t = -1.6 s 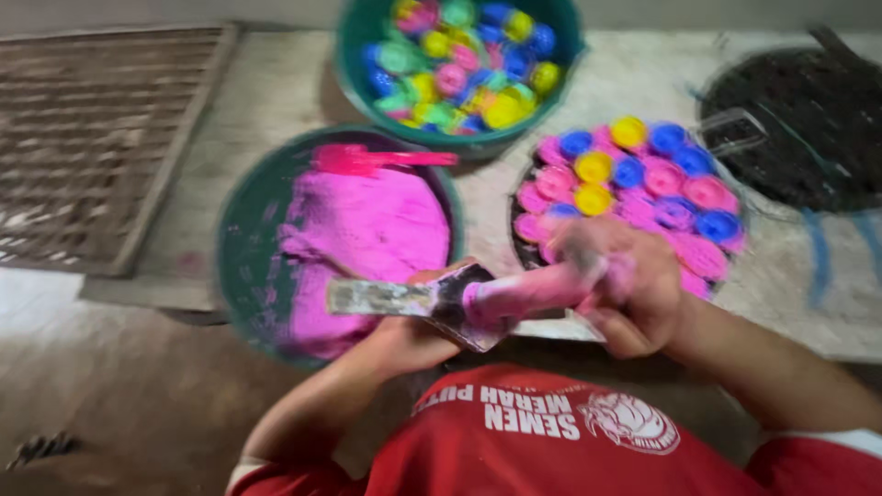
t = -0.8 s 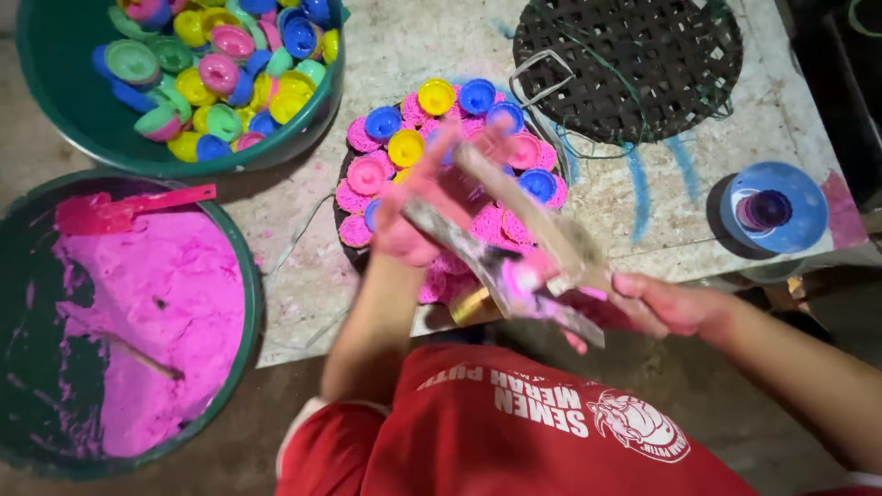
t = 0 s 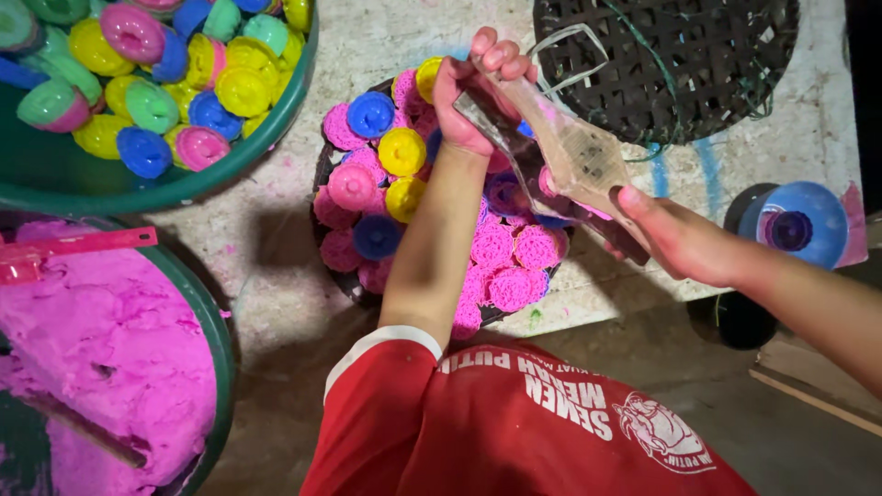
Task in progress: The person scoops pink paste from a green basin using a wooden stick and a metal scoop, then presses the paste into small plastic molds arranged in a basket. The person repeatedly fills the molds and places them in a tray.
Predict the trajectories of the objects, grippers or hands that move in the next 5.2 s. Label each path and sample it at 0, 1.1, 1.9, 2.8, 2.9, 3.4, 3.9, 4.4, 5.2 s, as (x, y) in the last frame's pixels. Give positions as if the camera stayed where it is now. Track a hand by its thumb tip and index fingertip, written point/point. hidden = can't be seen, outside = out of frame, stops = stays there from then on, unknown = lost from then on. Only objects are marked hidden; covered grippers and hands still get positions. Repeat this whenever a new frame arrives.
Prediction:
wooden press plunger with white peg: (576, 154) (588, 132) (608, 109) (519, 121) (514, 127) (526, 117) (537, 112) (555, 103) (573, 119)
wooden press base with brass cylinder: (540, 182) (554, 165) (562, 142) (495, 147) (486, 152) (498, 142) (512, 143) (522, 124) (549, 145)
left hand: (460, 59)/(476, 54) (470, 17)/(496, 24) (476, 113)/(498, 59) (396, 19)/(408, 34) (392, 19)/(404, 35) (408, 0)/(423, 17) outside/(430, 7) (468, 67)/(500, 98) (468, 29)/(480, 63)
right hand: (626, 192)/(590, 222) (633, 181)/(607, 220) (657, 167)/(591, 186) (552, 153)/(559, 175) (547, 155)/(556, 188) (561, 148)/(560, 167) (574, 135)/(578, 169) (586, 138)/(591, 167) (622, 133)/(618, 165)

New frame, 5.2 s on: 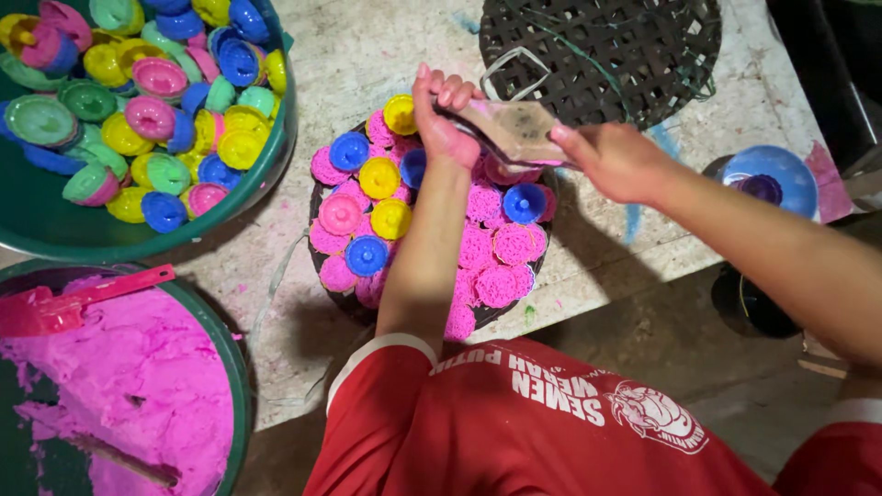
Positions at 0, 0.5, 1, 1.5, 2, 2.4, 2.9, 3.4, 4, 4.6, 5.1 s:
wooden press plunger with white peg: (521, 128) (505, 130) (514, 116) (568, 96) (534, 233) outside outside outside outside outside outside
wooden press base with brass cylinder: (504, 153) (492, 156) (504, 143) (543, 121) (513, 285) outside outside outside outside outside outside
wooden stick: (127, 460) (127, 460) (127, 460) (127, 460) (127, 460) (127, 460) (127, 460) (122, 470) (28, 439) (54, 470) (38, 461)
left hand: (419, 70)/(434, 96) (415, 71)/(423, 95) (425, 61)/(435, 77) (489, 140)/(475, 119) (558, 284)/(560, 229) outside outside outside outside outside outside
right hand: (561, 131)/(572, 162) (542, 140)/(555, 153) (555, 128)/(568, 143) (609, 118)/(599, 149) (613, 276)/(622, 246) outside/(600, 490) outside outside outside outside outside

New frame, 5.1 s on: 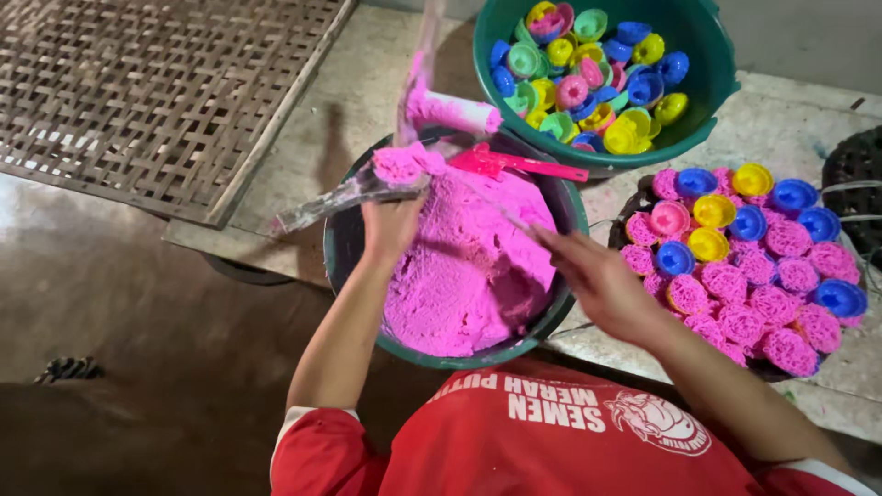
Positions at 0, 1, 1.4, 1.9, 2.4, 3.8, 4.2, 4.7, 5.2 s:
wooden press plunger with white peg: (420, 99) (467, 109) (483, 149) (458, 138) (396, 80) outside outside outside outside
wooden press base with brass cylinder: (389, 176) (424, 196) (433, 213) (421, 208) (382, 176) (722, 305) outside outside outside
wooden stick: (531, 231) (560, 216) (635, 237) (602, 232) (490, 227) (456, 271) stops
left hand: (434, 185)/(425, 168) (450, 184)/(407, 114) (462, 228)/(454, 185) (436, 205)/(427, 173) (409, 175)/(392, 150) (756, 347)/(759, 292) outside outside (877, 139)/outside
right hand: (548, 265)/(523, 218) (554, 226)/(541, 205) (575, 253)/(548, 227) (541, 242)/(531, 219) (500, 249)/(482, 215) outside outside outside outside

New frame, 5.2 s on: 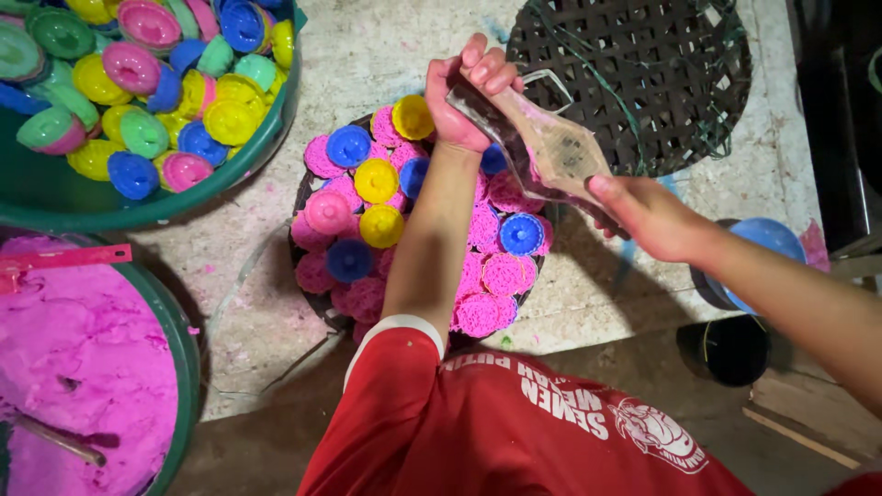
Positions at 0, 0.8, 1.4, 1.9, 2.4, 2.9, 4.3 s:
wooden press plunger with white peg: (562, 152) (578, 144) (628, 116) (551, 132) (502, 117) (501, 120) (538, 85)
wooden press base with brass cylinder: (531, 168) (542, 166) (586, 126) (527, 164) (484, 144) (481, 146) (511, 105)
left hand: (453, 60)/(466, 65) (463, 40)/(485, 45) (494, 178)/(497, 128) (403, 27)/(446, 42) (378, 33)/(395, 56) (383, 26)/(397, 48) (466, 108)/(473, 88)
right hand: (599, 180)/(597, 224) (612, 166)/(610, 219) (669, 159)/(613, 191) (591, 151)/(577, 204) (534, 137)/(548, 168) (531, 133)/(547, 171) (572, 117)/(574, 152)

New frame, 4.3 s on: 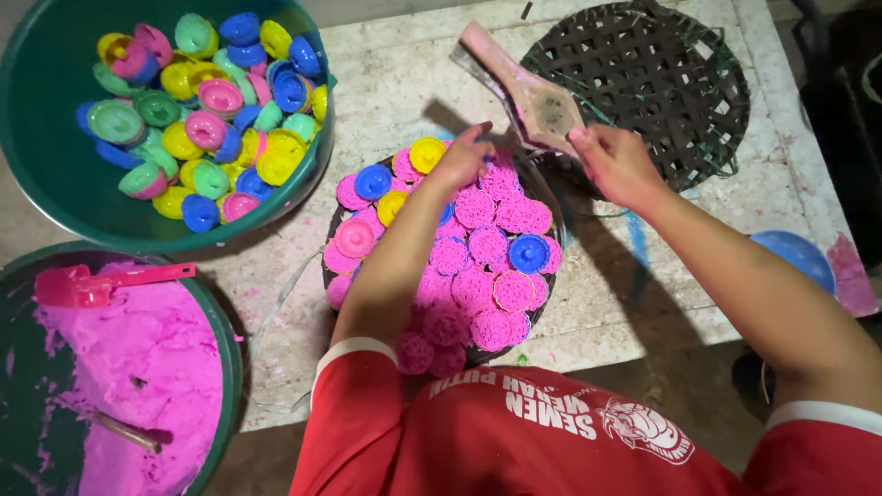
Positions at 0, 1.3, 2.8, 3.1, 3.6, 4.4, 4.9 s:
wooden press plunger with white peg: (546, 110) (552, 219) (741, 257) (749, 273) (762, 278) outside outside
wooden press base with brass cylinder: (524, 130) (542, 243) (707, 273) (719, 276) (728, 283) outside outside
left hand: (491, 139)/(498, 121) (460, 163)/(470, 186) (524, 277)/(535, 253) (535, 278)/(546, 250) (538, 263)/(552, 233) outside outside
right hand: (578, 133)/(588, 166) (590, 230)/(610, 247) (750, 315)/(692, 298) (756, 325)/(701, 309) (760, 337)/(710, 312) outside outside

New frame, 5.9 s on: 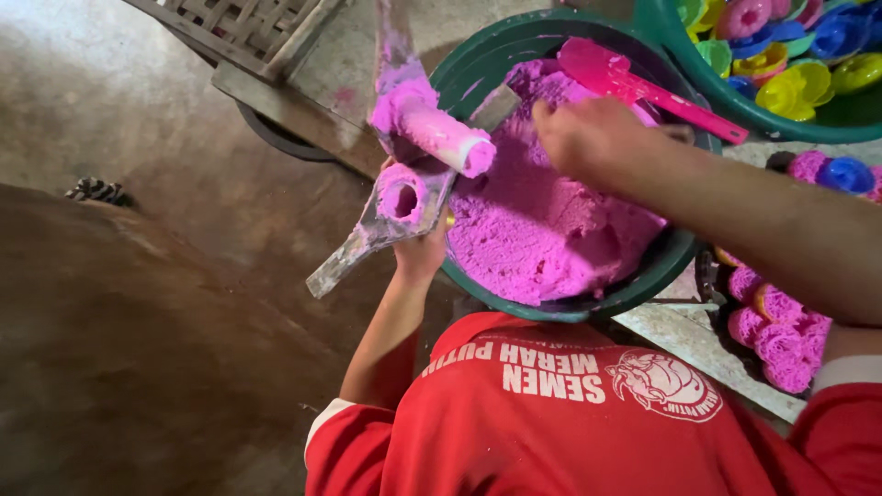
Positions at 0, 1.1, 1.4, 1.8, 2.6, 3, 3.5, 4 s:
wooden press plunger with white peg: (407, 99) (423, 56) (567, 89) (536, 98) (588, 99) (597, 83) (515, 39) (485, 0)
wooden press base with brass cylinder: (402, 203) (409, 149) (499, 177) (477, 176) (506, 178) (508, 180) (472, 154) (478, 127)
wooden stick: (613, 127) (632, 169) (703, 129) (732, 195) (674, 190) (713, 181) (548, 119) (556, 164)
left hand: (443, 198)/(426, 171) (443, 146)/(407, 102) (516, 180)/(508, 114) (496, 188)/(502, 152) (530, 202)/(535, 138) (515, 181)/(519, 123) (500, 139)/(483, 99) (499, 134)/(483, 81)
right hand: (548, 146)/(545, 128) (651, 182)/(623, 165) (657, 164)/(637, 147) (672, 218)/(635, 189) (584, 203)/(579, 182) (630, 207)/(618, 180) (597, 178)/(578, 124) (577, 197)/(570, 161)

